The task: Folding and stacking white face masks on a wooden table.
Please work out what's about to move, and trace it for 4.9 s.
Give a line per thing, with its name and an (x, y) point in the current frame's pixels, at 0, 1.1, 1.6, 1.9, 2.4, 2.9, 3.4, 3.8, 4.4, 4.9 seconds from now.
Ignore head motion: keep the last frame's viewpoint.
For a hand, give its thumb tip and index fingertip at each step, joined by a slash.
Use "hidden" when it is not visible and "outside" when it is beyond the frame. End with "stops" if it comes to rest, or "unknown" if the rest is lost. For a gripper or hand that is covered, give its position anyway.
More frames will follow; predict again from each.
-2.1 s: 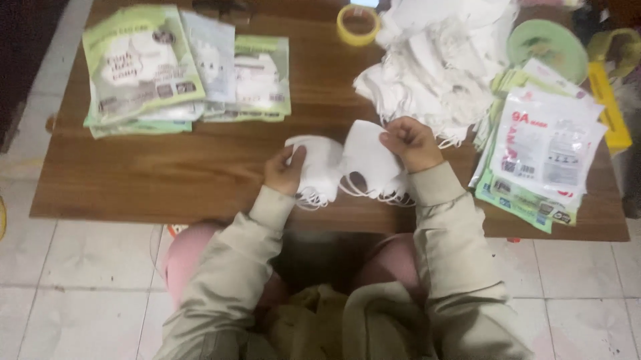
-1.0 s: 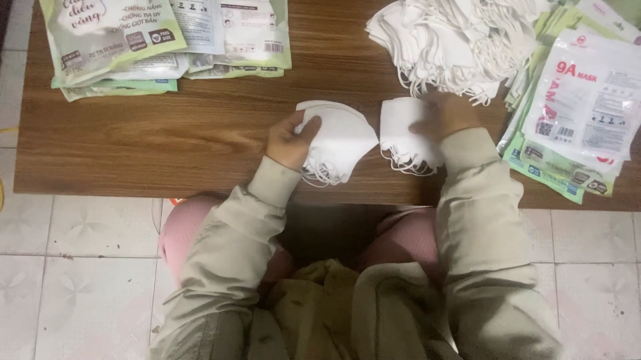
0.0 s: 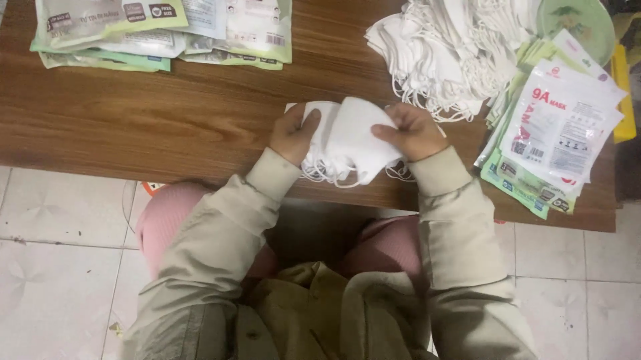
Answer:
stack of folded white masks: (320, 138) (326, 115) (326, 126) (324, 127) (285, 93) (285, 98) (325, 130) (330, 138) (325, 133) (327, 132)
small pile of white masks: (419, 140) (419, 140) (419, 140) (419, 140) (419, 140) (419, 140) (428, 142) (454, 140) stops
white face mask: (361, 138) (330, 107) hidden hidden hidden hidden hidden hidden hidden hidden
white face mask: hidden hidden hidden hidden hidden hidden hidden (418, 125) (344, 136) hidden
left hand: (319, 110)/(321, 107) (289, 95)/(296, 80) (312, 111)/(314, 100) (315, 103)/(313, 98) (277, 79)/(279, 71) (252, 69)/(259, 75) (302, 101)/(306, 102) (310, 110)/(314, 113) (315, 100)/(323, 110) (316, 114)/(317, 113)
right hand: (368, 129)/(377, 122) (398, 140)/(417, 113) (413, 127)/(419, 118) (414, 109)/(422, 102) (350, 102)/(351, 96) (325, 141)/(333, 122) (426, 136)/(442, 112) (445, 108)/(451, 102) (356, 119)/(357, 116) (385, 115)/(387, 108)

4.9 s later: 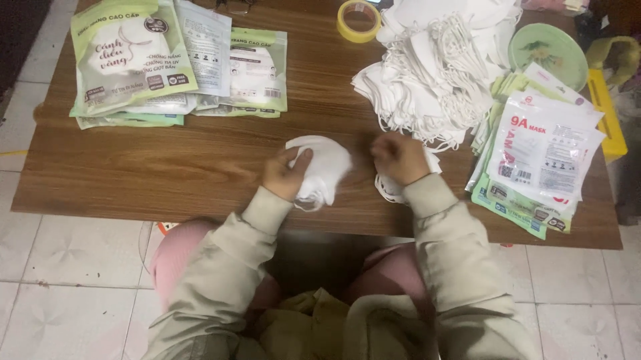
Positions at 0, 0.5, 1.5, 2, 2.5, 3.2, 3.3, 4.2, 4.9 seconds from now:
stack of folded white masks: (320, 168) (323, 172) (325, 171) (316, 175) (323, 180) (329, 174) (329, 173) (321, 179) (326, 182)
white face mask: hidden hidden (398, 165) (350, 177) (333, 182) hidden hidden hidden hidden
left hand: (309, 153)/(310, 153) (313, 155)/(315, 154) (313, 151)/(316, 152) (314, 151)/(314, 153) (325, 160)/(322, 158) (319, 156)/(313, 153) (318, 156)/(311, 153) (319, 156)/(317, 154) (326, 161)/(323, 159)
right hand: (372, 150)/(374, 143) (400, 174)/(416, 155) (410, 156)/(413, 145) (353, 162)/(358, 151) (335, 163)/(340, 156) (398, 171)/(411, 144) (398, 170)/(413, 142) (344, 165)/(349, 158) (338, 169)/(342, 158)

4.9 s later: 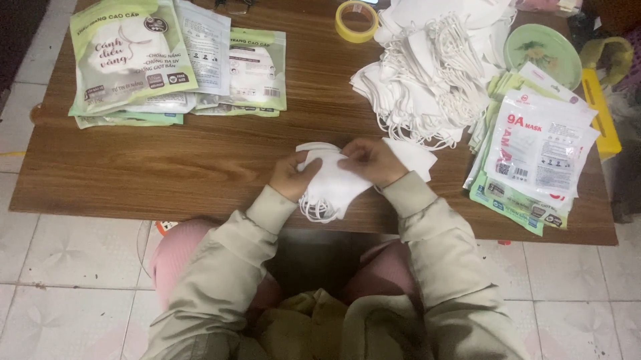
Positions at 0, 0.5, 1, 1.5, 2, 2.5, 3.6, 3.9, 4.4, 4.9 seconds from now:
stack of folded white masks: (327, 180) (326, 174) (327, 171) (323, 179) (319, 158) (286, 140) (334, 171) (329, 165) (327, 173) (330, 176)
small pile of white masks: (413, 158) (413, 158) (413, 158) (413, 158) (413, 158) (413, 158) (412, 173) (450, 171) stops
white face mask: hidden hidden (391, 157) (343, 183) hidden hidden hidden hidden hidden hidden
white face mask: hidden hidden hidden hidden hidden hidden (407, 163) (405, 153) (335, 173) hidden
left hand: (327, 159)/(323, 157) (313, 152)/(314, 149) (310, 152)/(312, 150) (311, 149)/(320, 150) (301, 144)/(301, 131) (262, 125)/(268, 113) (318, 158)/(321, 147) (315, 152)/(316, 146) (314, 148)/(314, 148) (318, 151)/(317, 151)
right hand: (338, 166)/(342, 156) (402, 166)/(408, 146) (405, 142)/(406, 132) (344, 163)/(344, 156) (356, 139)/(351, 134) (316, 177)/(332, 145) (428, 163)/(436, 149) (428, 134)/(435, 128) (371, 153)/(374, 147) (407, 164)/(419, 142)

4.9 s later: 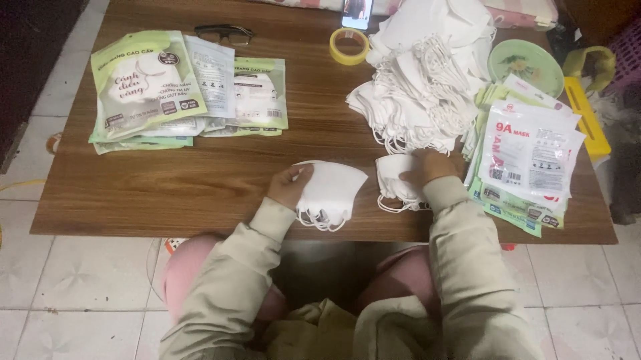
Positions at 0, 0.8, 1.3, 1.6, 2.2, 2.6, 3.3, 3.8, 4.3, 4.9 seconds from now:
white face mask: hidden (359, 177) (337, 189) hidden hidden hidden hidden hidden hidden hidden
white face mask: hidden hidden hidden hidden hidden (396, 175) (343, 190) hidden hidden hidden
white face mask: hidden hidden hidden hidden hidden hidden hidden hidden (394, 180) (350, 186)
left hand: (316, 167)/(314, 167) (315, 172)/(317, 171) (318, 171)/(324, 174) (316, 172)/(319, 174) (317, 172)/(315, 174) (316, 171)/(319, 172) (319, 171)/(323, 172) (319, 173)/(321, 173) (308, 167)/(303, 159) (315, 169)/(319, 168)
right hand: (401, 176)/(411, 155) (369, 161)/(374, 151) (346, 171)/(349, 167) (361, 168)/(363, 161) (404, 177)/(404, 157) (408, 155)/(410, 150) (347, 170)/(349, 164) (401, 175)/(402, 157) (407, 170)/(404, 159) (355, 175)/(357, 165)

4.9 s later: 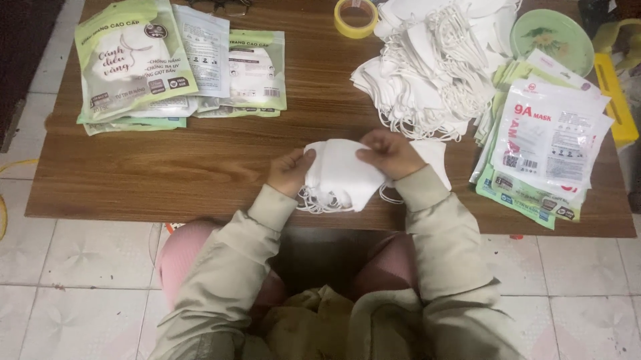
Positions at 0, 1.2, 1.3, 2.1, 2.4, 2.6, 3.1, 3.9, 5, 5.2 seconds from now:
stack of folded white masks: (322, 176) (321, 168) (314, 160) (313, 166) (315, 165) (310, 168) (282, 137) (313, 159) (314, 168) (319, 168)
small pile of white masks: (427, 162) (427, 162) (427, 162) (427, 162) (427, 162) (427, 162) (427, 162) (400, 163) (421, 153) (421, 153)
white face mask: hidden hidden hidden (403, 161) (381, 155) (341, 169) hidden hidden hidden hidden
left hand: (314, 152)/(319, 151) (301, 154)/(307, 146) (293, 150)/(299, 142) (288, 155)/(298, 147) (295, 147)/(299, 140) (302, 140)/(305, 142) (268, 132)/(266, 127) (290, 142)/(294, 141) (304, 148)/(309, 149) (306, 151)/(313, 151)
right hand: (356, 160)/(358, 150) (406, 155)/(405, 140) (409, 160)/(410, 140) (409, 156)/(409, 143) (386, 152)/(395, 141) (347, 165)/(346, 138) (328, 151)/(335, 142) (415, 160)/(421, 136) (356, 151)/(356, 145) (352, 150)/(353, 146)

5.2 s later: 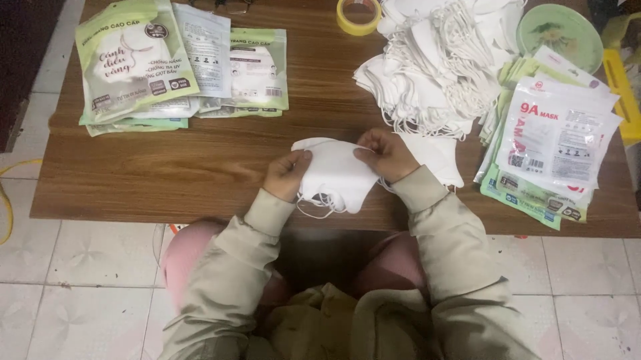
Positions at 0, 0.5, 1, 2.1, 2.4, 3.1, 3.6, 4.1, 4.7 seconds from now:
white face mask: hidden hidden hidden (384, 154) (348, 175) (338, 178) hidden hidden hidden
white face mask: hidden hidden hidden hidden hidden hidden hidden (397, 159) (347, 176)
left hand: (310, 153)/(316, 153) (312, 150)/(320, 152) (306, 154)/(307, 152) (295, 148)/(298, 146) (310, 154)/(315, 153) (314, 159)/(317, 157) (312, 157)/(314, 155) (303, 156)/(303, 149) (313, 154)/(316, 150)
right hand: (356, 152)/(357, 148) (353, 154)/(352, 150) (387, 143)/(389, 136) (393, 143)/(397, 138) (352, 163)/(357, 157) (354, 159)/(355, 149) (409, 160)/(419, 139) (414, 147)/(416, 139) (354, 157)/(356, 150)

